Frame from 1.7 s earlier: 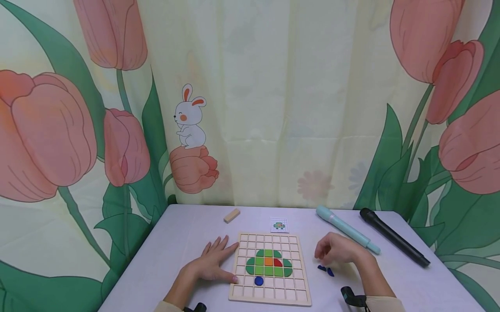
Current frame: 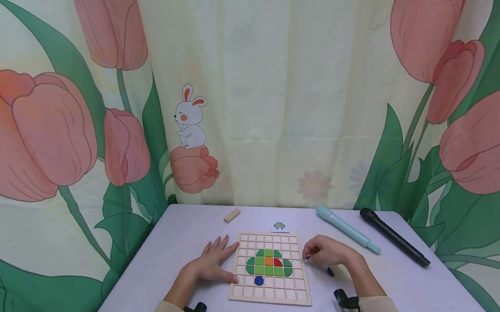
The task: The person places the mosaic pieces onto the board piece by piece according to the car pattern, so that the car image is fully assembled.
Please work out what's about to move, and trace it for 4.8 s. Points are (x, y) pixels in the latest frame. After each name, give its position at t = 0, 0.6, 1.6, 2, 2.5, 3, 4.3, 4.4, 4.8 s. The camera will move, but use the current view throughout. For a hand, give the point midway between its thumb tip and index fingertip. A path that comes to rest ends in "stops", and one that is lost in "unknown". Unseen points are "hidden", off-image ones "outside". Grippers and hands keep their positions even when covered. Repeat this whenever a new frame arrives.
blue semicircle mosaic piece: (309, 257) (291, 262) (279, 282) stops
right hand: (310, 262) (291, 262) (280, 279) (281, 283) (282, 285) (282, 284) (325, 266) (329, 268) (334, 273)

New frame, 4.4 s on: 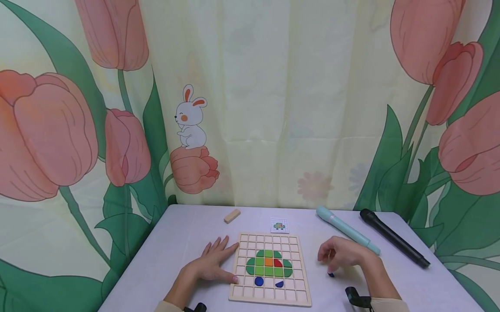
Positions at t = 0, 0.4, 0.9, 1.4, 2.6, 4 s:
blue semicircle mosaic piece: (331, 275) (330, 272) (329, 270) (329, 268) (297, 251) (277, 274)
right hand: (329, 268) (334, 273) (333, 272) (333, 271) (299, 253) (280, 275)

